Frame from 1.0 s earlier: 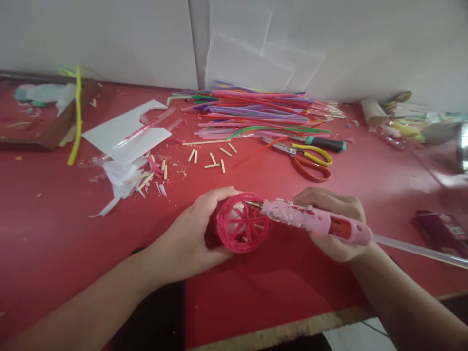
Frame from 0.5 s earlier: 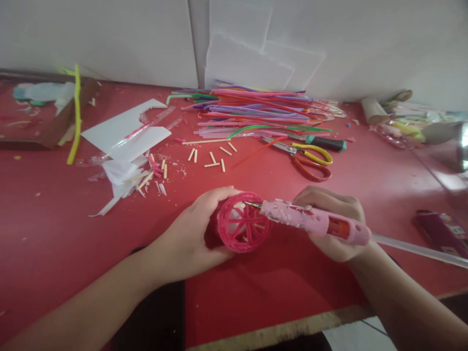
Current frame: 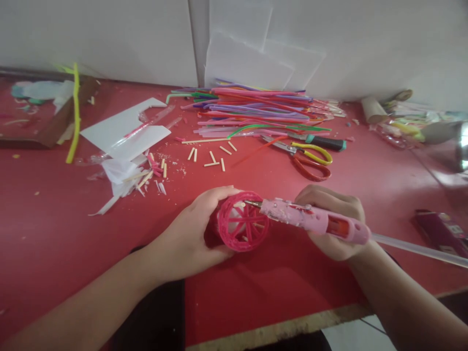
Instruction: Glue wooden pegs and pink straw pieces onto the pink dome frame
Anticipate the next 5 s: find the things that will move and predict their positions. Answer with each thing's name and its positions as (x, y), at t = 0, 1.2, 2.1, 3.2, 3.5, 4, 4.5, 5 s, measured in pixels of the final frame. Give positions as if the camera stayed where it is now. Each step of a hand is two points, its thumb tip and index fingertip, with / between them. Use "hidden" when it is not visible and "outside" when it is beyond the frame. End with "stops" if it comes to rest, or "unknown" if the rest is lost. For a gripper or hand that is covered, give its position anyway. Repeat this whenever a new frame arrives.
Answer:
pink hot glue gun: (312, 219) (311, 220) (314, 181) (292, 188) stops
short wooden peg: (226, 150) (226, 150) (226, 150) (220, 149) (220, 149) (271, 171) (256, 190) (249, 200)
left hand: (243, 246)/(242, 194) (244, 246)/(245, 197) (243, 248)/(243, 196) (237, 254)/(244, 201) (232, 255)/(242, 201) (240, 253)/(241, 201) (242, 255)/(239, 201) (243, 256)/(239, 201)
right hand: (306, 226)/(302, 219) (306, 222)/(304, 216) (316, 193)/(311, 187) (228, 149)/(227, 150) (233, 156)/(228, 156) (268, 181)/(260, 174) (258, 192)/(259, 186) (255, 198)/(250, 202)

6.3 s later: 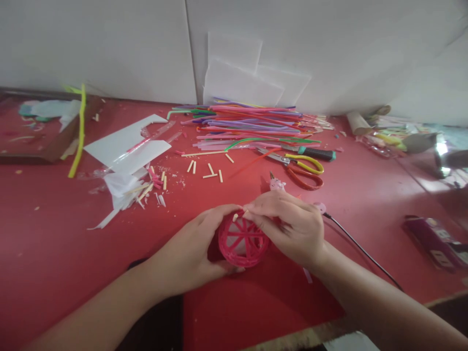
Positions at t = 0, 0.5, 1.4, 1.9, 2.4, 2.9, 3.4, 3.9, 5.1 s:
right hand: (250, 212)/(246, 217) (249, 213)/(247, 219) (257, 214)/(248, 204) (253, 214)/(243, 213) (251, 213)/(245, 214) (254, 216)/(244, 215) (251, 213)/(246, 215) (254, 212)/(252, 214) (249, 215)/(246, 218)

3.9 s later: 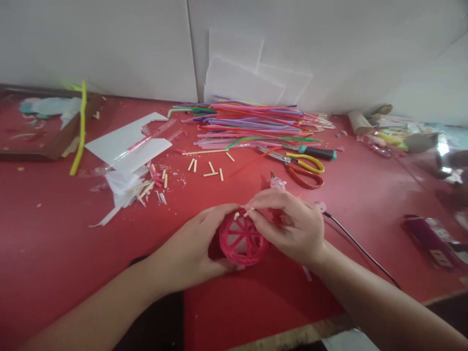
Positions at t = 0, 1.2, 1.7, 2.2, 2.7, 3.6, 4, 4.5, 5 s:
right hand: (254, 210)/(252, 212) (250, 213)/(247, 216) (249, 217)/(249, 209) (253, 212)/(246, 215) (253, 212)/(246, 215) (265, 211)/(249, 207) (261, 214)/(250, 215) (255, 212)/(249, 217) (255, 213)/(247, 212)

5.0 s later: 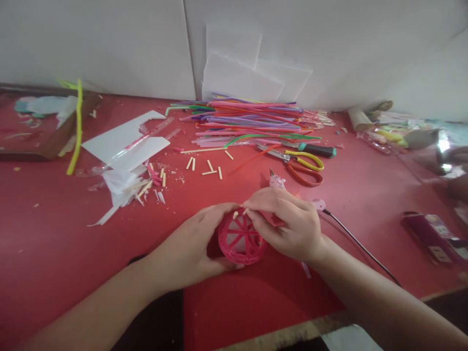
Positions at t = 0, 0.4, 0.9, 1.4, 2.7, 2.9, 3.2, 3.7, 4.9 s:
left hand: (244, 265)/(242, 212) (244, 264)/(242, 213) (244, 263)/(244, 212) (245, 264)/(243, 211) (244, 270)/(239, 210) (244, 270)/(240, 211) (244, 270)/(240, 210) (242, 267)/(238, 210) (234, 242)/(235, 211)
right hand: (253, 211)/(245, 211) (252, 212)/(245, 215) (255, 218)/(245, 208) (260, 214)/(248, 205) (254, 235)/(239, 219) (255, 234)/(240, 219) (257, 212)/(245, 210) (253, 212)/(243, 213) (301, 205)/(292, 197)

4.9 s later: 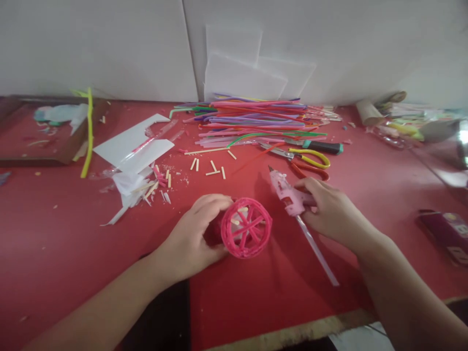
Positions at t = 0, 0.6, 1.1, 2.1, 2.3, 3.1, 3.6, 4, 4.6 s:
pink dome frame: (246, 228) (240, 218) (243, 217) (255, 218) (249, 217) stops
pink hot glue gun: (288, 195) (319, 218) (316, 208) (322, 212) (327, 214) (311, 221) (312, 221) stops
short wooden peg: (244, 214) (237, 203) (232, 199) (243, 216) (238, 212) (243, 216) (245, 217) (246, 217) (250, 217)
left hand: (238, 241)/(238, 211) (233, 229)/(232, 200) (238, 239)/(237, 213) (253, 241)/(244, 198) (246, 233)/(241, 196) (234, 225)/(237, 191) stops
right hand: (305, 204)/(297, 196) (306, 220)/(297, 213) (307, 213)/(303, 210) (310, 215)/(305, 212) (314, 217)/(309, 212) (304, 220)/(298, 219) (307, 220)/(302, 221) stops

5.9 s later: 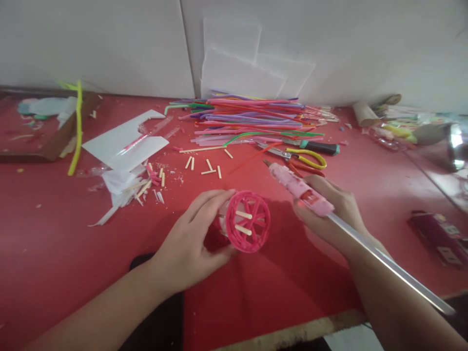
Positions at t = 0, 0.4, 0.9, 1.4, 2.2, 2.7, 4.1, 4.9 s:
pink dome frame: (246, 221) (244, 222) (243, 222) (244, 224) (246, 228) stops
pink hot glue gun: (300, 189) (279, 199) stops
short wooden peg: (244, 214) (240, 209) (235, 211) (236, 212) stops
short wooden peg: (228, 153) (228, 153) (223, 151) (224, 142) (260, 193) (244, 207) (245, 208) (246, 204)
left hand: (236, 238)/(236, 196) (238, 242)/(234, 200) (237, 245)/(231, 197) (237, 244)/(232, 197) (236, 246)/(238, 205) (238, 252)/(240, 207) (241, 252)/(242, 205) (242, 253)/(239, 211)
right hand: (300, 203)/(299, 199) (303, 197)/(284, 189) (226, 152)/(232, 154) (231, 144)/(230, 147) (259, 193)/(257, 180) (252, 202)/(247, 203) (253, 205)/(247, 211) (261, 207)/(248, 196)

